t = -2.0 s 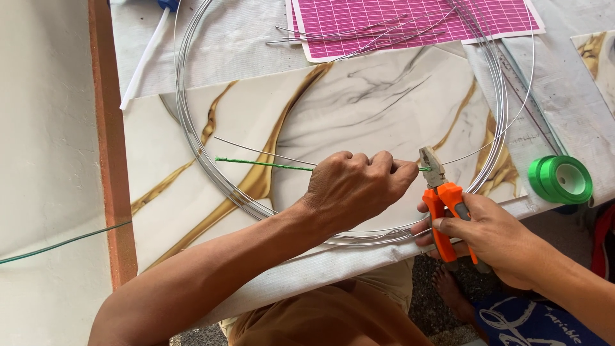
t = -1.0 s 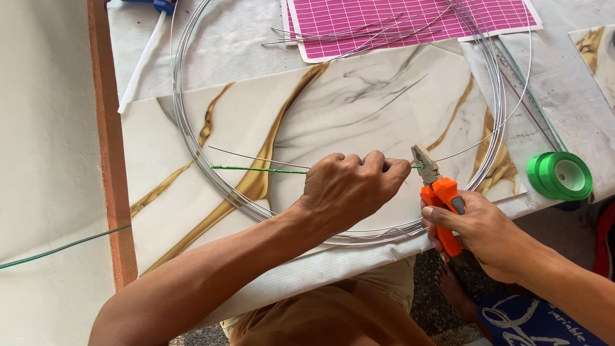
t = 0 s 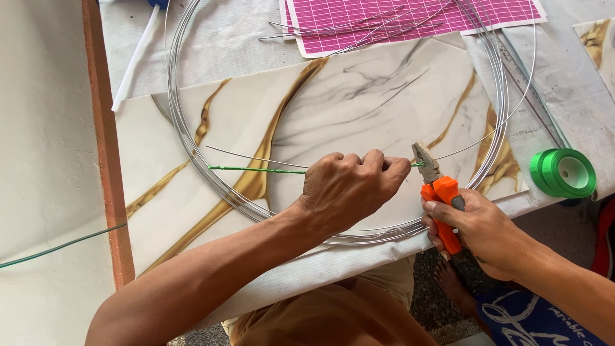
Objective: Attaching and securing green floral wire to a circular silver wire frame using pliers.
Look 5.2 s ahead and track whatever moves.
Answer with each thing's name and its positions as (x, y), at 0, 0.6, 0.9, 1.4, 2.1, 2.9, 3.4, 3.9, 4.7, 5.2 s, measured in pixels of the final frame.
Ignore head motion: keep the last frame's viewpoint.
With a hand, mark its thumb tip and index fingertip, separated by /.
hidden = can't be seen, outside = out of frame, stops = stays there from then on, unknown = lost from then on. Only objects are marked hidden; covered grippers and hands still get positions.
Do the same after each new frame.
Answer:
orange-handled pliers: (440, 193) (440, 192) (440, 194) (446, 193) (439, 200) (444, 191) (452, 188) (452, 189) (451, 189) (446, 187)
green wrapped floral wire: (315, 171) (315, 173) (314, 174) (318, 179) (311, 157) (300, 130) (323, 10) (312, 2) (317, 5) outside
short silver wire piece: hidden hidden hidden hidden (309, 152) (300, 132) (323, 18) (336, 17) hidden hidden
left hand: (362, 159)/(378, 174) (361, 161)/(378, 173) (360, 163)/(377, 175) (396, 157)/(381, 173) (368, 131)/(373, 149) (346, 111)/(341, 120) outside/(366, 3) outside (362, 20)/(351, 20) (377, 6)/outside
right hand: (423, 201)/(432, 217) (422, 201)/(432, 214) (423, 200)/(433, 214) (426, 201)/(439, 217) (454, 227)/(402, 208) (445, 227)/(409, 208) (450, 221)/(423, 200) (451, 223)/(431, 203) (449, 219)/(433, 199) (451, 215)/(428, 192)

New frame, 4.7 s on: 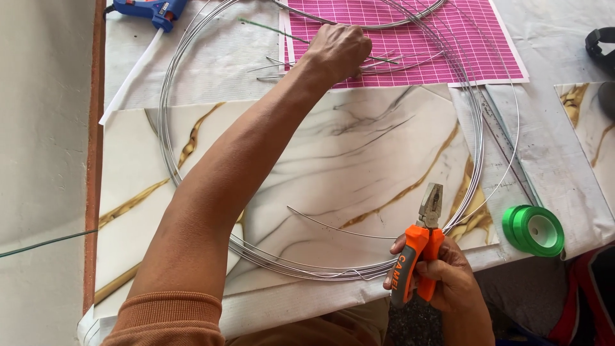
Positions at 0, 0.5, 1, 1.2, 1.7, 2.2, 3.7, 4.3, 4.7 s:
orange-handled pliers: (424, 238) (419, 236) (418, 237) (419, 237) (441, 214) (412, 142) (404, 134) stops
green wrapped floral wire: (317, 44) (312, 37) (365, 326) (317, 248) (242, 126) (274, 142) (337, 207) (322, 206) (348, 209)
large silver wire coil: (322, 133) (322, 133) (322, 133) (322, 133) (322, 133) (322, 133) (330, 136) (332, 136) (340, 136)
left hand: (357, 62)/(347, 61) (370, 54)/(351, 40) outside/(320, 335) (328, 325)/(322, 308) (280, 121)/(288, 111) (294, 148)/(306, 141) (310, 196)/(300, 201) (288, 187)/(280, 200) (288, 301)/(271, 236)
right hand: (420, 268)/(407, 245) (422, 264)/(403, 237) (419, 263)/(398, 244) (421, 262)/(399, 240) (441, 246)/(411, 215) (404, 155)/(420, 134) (426, 230)/(423, 225) (406, 220)/(408, 216) (393, 207)/(391, 201)

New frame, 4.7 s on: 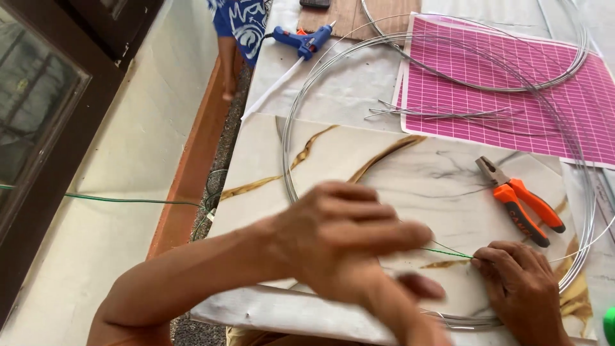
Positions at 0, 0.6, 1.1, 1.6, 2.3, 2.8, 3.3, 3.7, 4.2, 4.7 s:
green wrapped floral wire: (428, 250) (413, 222) (394, 209) (401, 211) (395, 211) (389, 215) (392, 198) (390, 189) (370, 165) (374, 163)
left hand: (433, 301)/(422, 242) (395, 218)/(401, 210) (370, 196)/(351, 196) (337, 189)/(354, 198) (380, 204)/(348, 205) (386, 214)/(353, 209) (350, 189)/(346, 186) (352, 171)/(348, 174) (337, 153)/(323, 160) (322, 148)/(318, 154)
right hand: (479, 262)/(479, 255) (500, 242)/(505, 246) (481, 237)/(481, 236) (486, 237)/(489, 234) (479, 232)/(487, 236) (466, 238)/(473, 242) (473, 229)/(481, 231) (464, 224)/(471, 222) (453, 178)/(455, 179) (463, 183)/(475, 189)

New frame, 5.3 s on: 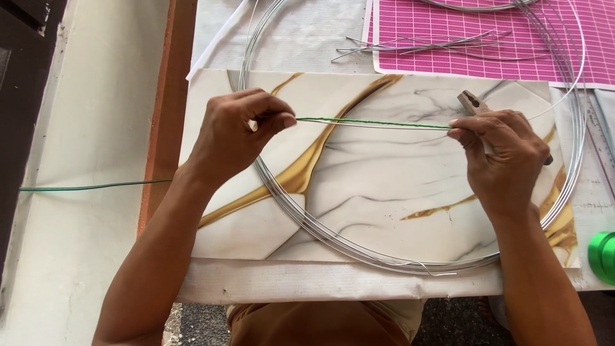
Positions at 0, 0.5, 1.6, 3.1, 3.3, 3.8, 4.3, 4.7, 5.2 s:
orange-handled pliers: (488, 120) (488, 120) (488, 120) (488, 120) (488, 120) (488, 120) (501, 136) (516, 211) (506, 204)
green wrapped floral wire: (356, 121) (356, 117) (356, 121) (371, 123) (366, 128) (366, 127) (360, 128) (359, 129) (364, 131)
large silver wire coil: (411, 123) (412, 122) (407, 120) (414, 121) (409, 121) (395, 114) stops
left hand: (296, 117)/(291, 120) (282, 115)/(285, 96) (286, 115)/(289, 119) (406, 118)/(405, 124) (401, 115)/(394, 129) (407, 124)/(386, 136) (406, 132)/(381, 136) (405, 133)/(382, 136) (410, 137)/(385, 138)
right hand: (449, 125)/(456, 122) (449, 124)/(460, 123) (453, 126)/(460, 123) (458, 127)/(465, 125) (449, 130)/(458, 127) (523, 116)/(530, 105) (490, 162)/(516, 146) (511, 236)/(501, 244) (505, 242)/(476, 226)

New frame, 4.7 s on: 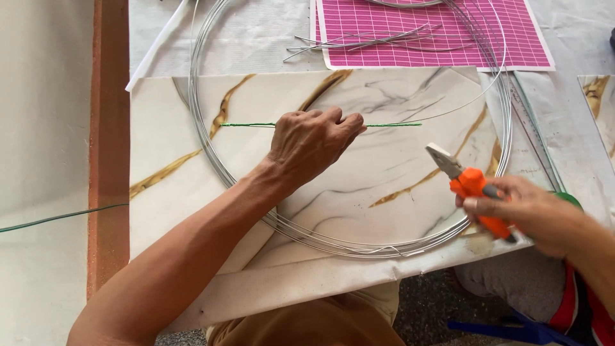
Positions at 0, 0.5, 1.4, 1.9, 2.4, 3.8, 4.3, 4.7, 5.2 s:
orange-handled pliers: (469, 184) (461, 179) (451, 170) (447, 167) (446, 161) (450, 165) (451, 166) (454, 167) (449, 165)
green wrapped floral wire: (321, 125) (326, 127) (328, 131) (329, 131) (331, 133) (337, 137) stops
left hand: (365, 124)/(344, 130) (370, 128)/(347, 131) (373, 130)/(352, 135) (374, 132)/(353, 135) (375, 132)/(354, 137) (369, 126)/(361, 141) (373, 127)/(362, 142) (369, 126)/(361, 145) (373, 126)/(366, 142)
right hand: (468, 207)/(460, 216) (463, 213)/(438, 203) (460, 204)/(427, 181) (452, 197)/(421, 182) (450, 194)/(421, 180) (453, 187)/(426, 185) (454, 188)/(435, 188) (461, 192)/(437, 189) (450, 188)/(438, 187)

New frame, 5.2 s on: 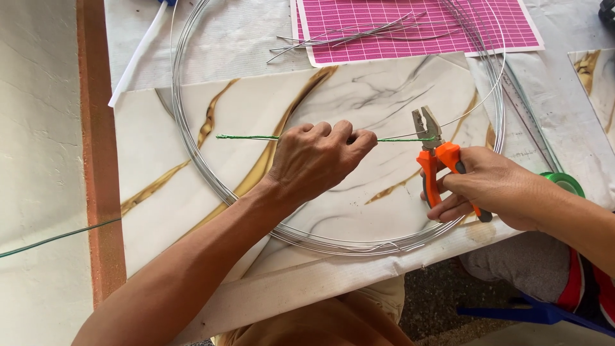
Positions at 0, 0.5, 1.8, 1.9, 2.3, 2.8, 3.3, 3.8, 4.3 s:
orange-handled pliers: (439, 158) (440, 160) (448, 164) (448, 164) (450, 163) (453, 170) (428, 159) (421, 167) (418, 168)
green wrapped floral wire: (324, 138) (323, 139) (325, 146) (325, 147) (327, 150) (319, 138) (322, 96) (344, 22) (320, 28)
short silver wire piece: hidden hidden hidden hidden (327, 151) (320, 141) (322, 97) (344, 24) hidden
left hand: (360, 123)/(353, 141) (357, 123)/(350, 143) (333, 135)/(353, 148) (335, 136)/(353, 149) (337, 138)/(355, 153) (351, 123)/(344, 141) (348, 87)/(346, 82) (356, 17)/outside (342, 17)/(343, 13)
right hand: (443, 181)/(431, 180) (441, 183)/(425, 184) (426, 173)/(437, 191) (426, 174)/(437, 189) (425, 170)/(440, 184) (442, 182)/(415, 185) (437, 175)/(436, 149) (419, 173)/(424, 151) (424, 180)/(423, 152)

